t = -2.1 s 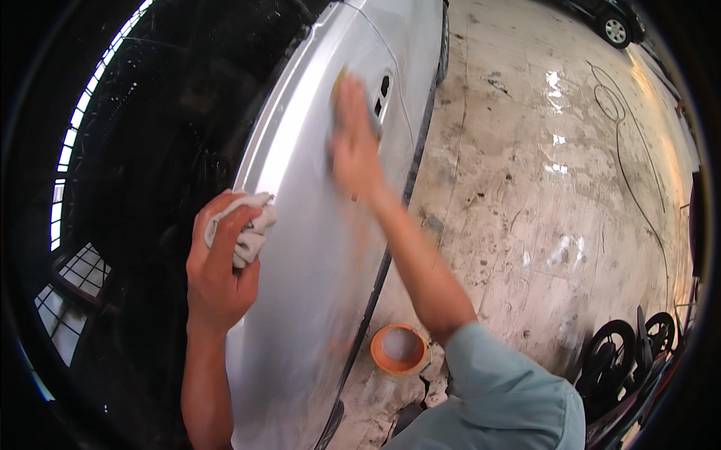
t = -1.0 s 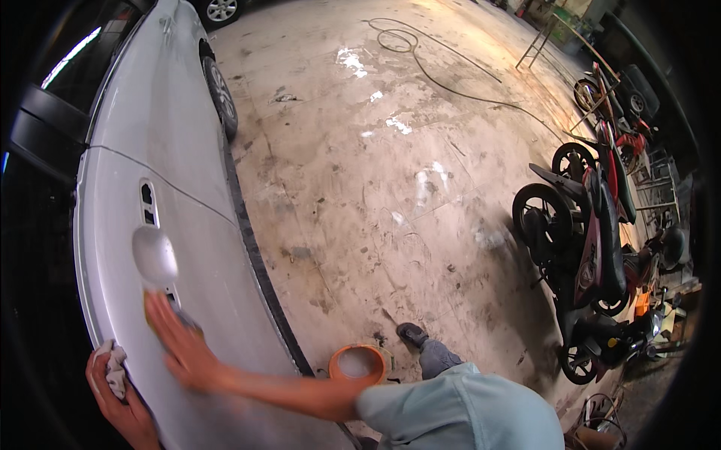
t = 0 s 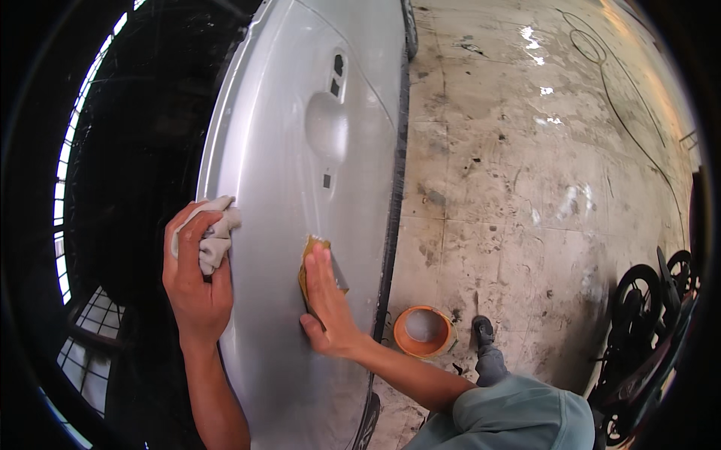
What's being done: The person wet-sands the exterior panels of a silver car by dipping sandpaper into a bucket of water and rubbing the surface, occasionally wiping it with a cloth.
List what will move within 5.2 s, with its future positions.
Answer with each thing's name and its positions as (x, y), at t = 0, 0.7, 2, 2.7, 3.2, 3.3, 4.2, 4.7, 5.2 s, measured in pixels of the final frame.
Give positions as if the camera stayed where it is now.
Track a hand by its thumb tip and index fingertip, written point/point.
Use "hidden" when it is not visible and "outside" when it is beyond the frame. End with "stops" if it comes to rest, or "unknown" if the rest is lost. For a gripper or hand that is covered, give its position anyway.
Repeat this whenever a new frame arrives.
yellow and gray sandpaper: (322, 270) (320, 259) (302, 170) (312, 91) (284, 217) (281, 137) (331, 45) (313, 130) (394, 213)
white cloth: (211, 233) (211, 237) (214, 234) (221, 223) (210, 230) (213, 225) (219, 224) (209, 237) (223, 242)
left hand: (214, 248)/(217, 213) (212, 248)/(215, 213) (217, 250)/(218, 216) (227, 247)/(229, 205) (214, 247)/(215, 207) (219, 240)/(223, 200) (222, 243)/(223, 202) (212, 248)/(216, 213) (238, 248)/(226, 214)
right hand: (299, 299)/(308, 242) (302, 299)/(310, 241) (291, 224)/(295, 149) (296, 137)/(302, 74) (280, 221)/(264, 156) (287, 182)/(274, 117) (313, 68)/(317, 27) (308, 135)/(311, 80) (405, 212)/(395, 185)

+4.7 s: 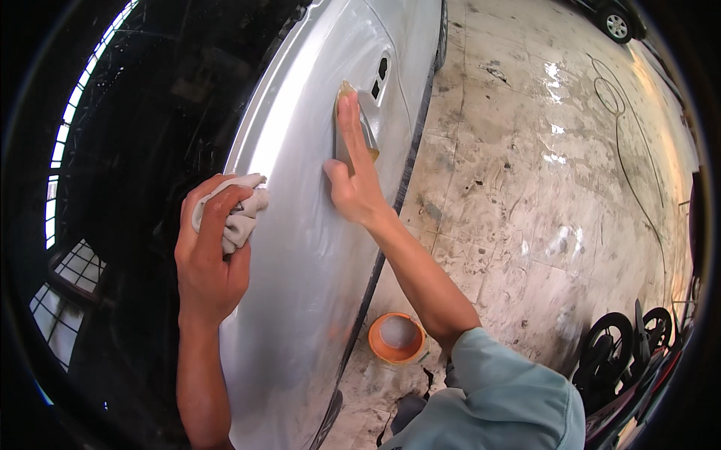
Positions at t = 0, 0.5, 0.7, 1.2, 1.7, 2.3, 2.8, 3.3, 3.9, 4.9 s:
yellow and gray sandpaper: (353, 126) (405, 220) (443, 275) (417, 342) (409, 386) (410, 376) (402, 349) (413, 344) (425, 337) (545, 315)
white cloth: (237, 210) (250, 219) (201, 197) hidden hidden hidden hidden hidden (379, 370) hidden
left hand: (235, 222)/(251, 188) (261, 227)/(260, 191) (238, 205)/(226, 167) (384, 351)/(401, 357) (400, 385)/(407, 384) (406, 383)/(409, 385) (395, 345)/(395, 349) (402, 341)/(396, 332) (378, 371)/(374, 360) (241, 167)/(220, 165)
right hand: (346, 129)/(362, 77) (418, 222)/(411, 194) (466, 270)/(455, 268) (440, 357)/(433, 354) (426, 377)/(415, 374) (416, 375)/(411, 354) (411, 356)/(399, 340) (402, 333)/(399, 326) (434, 328)/(429, 331) (550, 308)/(543, 312)

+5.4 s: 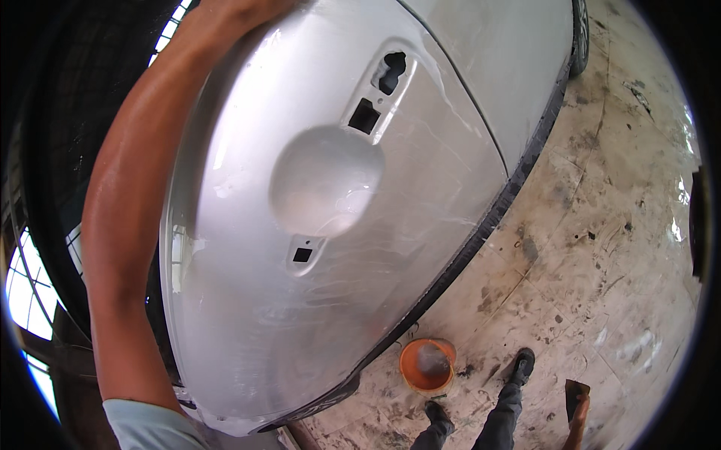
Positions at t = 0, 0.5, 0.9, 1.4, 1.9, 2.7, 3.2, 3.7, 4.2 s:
yellow and gray sandpaper: (576, 398) (580, 387) (581, 383) (577, 386) (576, 392) (571, 397) (568, 402) (561, 379) (321, 331)
right hand: (578, 397)/(579, 390) (580, 386)/(580, 380) (582, 384)/(581, 377) (577, 389)/(578, 381) (576, 393)/(576, 384) (568, 404)/(570, 392) (567, 406)/(565, 397) (553, 386)/(554, 378) (318, 353)/(313, 331)

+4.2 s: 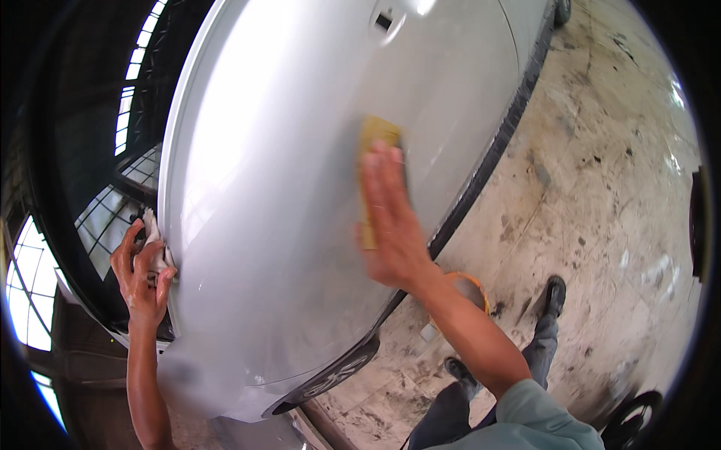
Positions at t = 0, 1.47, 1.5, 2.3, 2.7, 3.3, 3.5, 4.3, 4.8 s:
yellow and gray sandpaper: (380, 174) (409, 122) (409, 121) hidden hidden (314, 211) (441, 43) (434, 30) (372, 121)
white cloth: (152, 247) (175, 265) (175, 264) (175, 265) (172, 263) (167, 282) (173, 269) (170, 273) (165, 291)
left hand: (171, 266)/(154, 241) (203, 301)/(179, 263) (201, 303)/(177, 266) (203, 304)/(178, 265) (201, 304)/(178, 265) (192, 313)/(169, 278) (198, 306)/(174, 269) (195, 312)/(175, 275) (197, 321)/(174, 284)
right hand: (370, 225)/(374, 162) (385, 115)/(407, 83) (357, 155)/(377, 115) (340, 110)/(365, 54) (339, 116)/(360, 70) (295, 230)/(296, 184) (411, 61)/(436, 18) (403, 68)/(432, 27) (364, 117)/(385, 67)

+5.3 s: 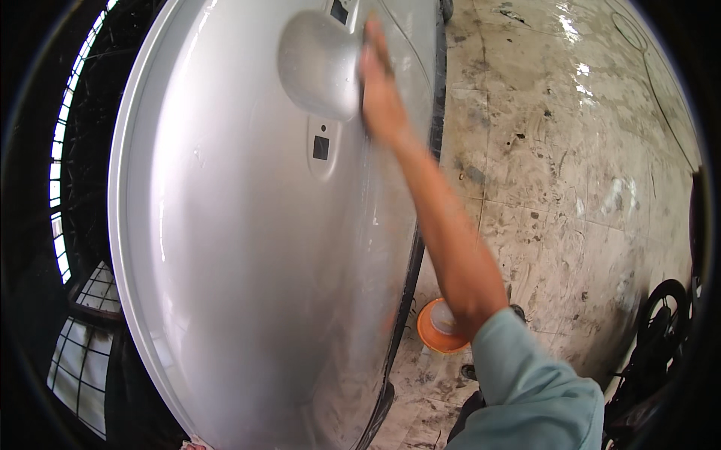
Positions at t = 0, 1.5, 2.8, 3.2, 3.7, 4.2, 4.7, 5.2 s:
yellow and gray sandpaper: (372, 47) outside (360, 63) (384, 3) (369, 64) (333, 252) (351, 149) (339, 226)
white cloth: (194, 444) hidden hidden hidden hidden (195, 445) (205, 443) (201, 430)
left hand: outside/(215, 449) outside outside outside outside outside/(216, 447) outside/(212, 441) outside/(202, 432)
right hand: (361, 74)/(370, 37) (358, 7)/outside (359, 88)/(359, 31) (365, 24)/(357, 8) (362, 99)/(362, 58) (322, 261)/(332, 199) (334, 205)/(339, 139) (316, 287)/(318, 231)

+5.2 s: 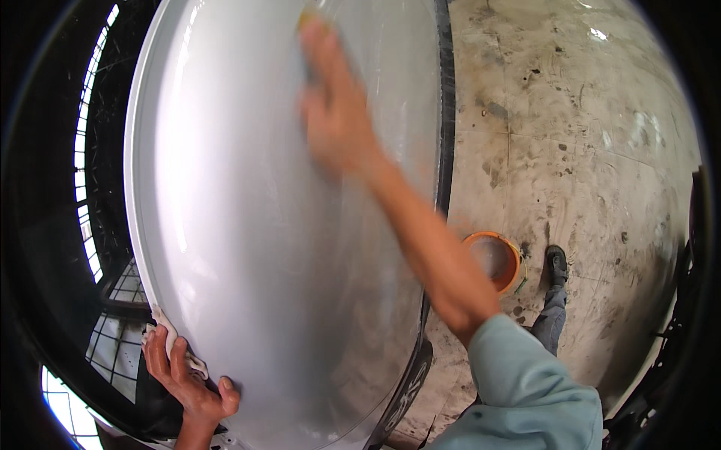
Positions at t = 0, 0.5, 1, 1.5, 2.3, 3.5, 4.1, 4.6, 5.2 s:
yellow and gray sandpaper: (317, 54) (310, 259) (340, 342) (324, 285) (339, 325) hidden (353, 227) (354, 276) (339, 135)
white cloth: (176, 343) (174, 351) (167, 332) (167, 340) (171, 342) (170, 354) (173, 355) (166, 368) (163, 374)
left hand: (219, 380)/(174, 344) (218, 383)/(173, 349) (206, 363)/(159, 324) (208, 367)/(157, 327) (207, 368)/(155, 329) (206, 375)/(149, 334) (201, 375)/(150, 336) (202, 389)/(153, 354) (204, 393)/(154, 357)
right hand: (304, 130)/(298, 60) (314, 259)/(300, 206) (324, 348)/(320, 313) (312, 323)/(301, 283) (322, 326)/(310, 282) (375, 157)/(380, 119) (354, 243)/(357, 195) (346, 259)/(342, 212) (340, 188)/(333, 138)

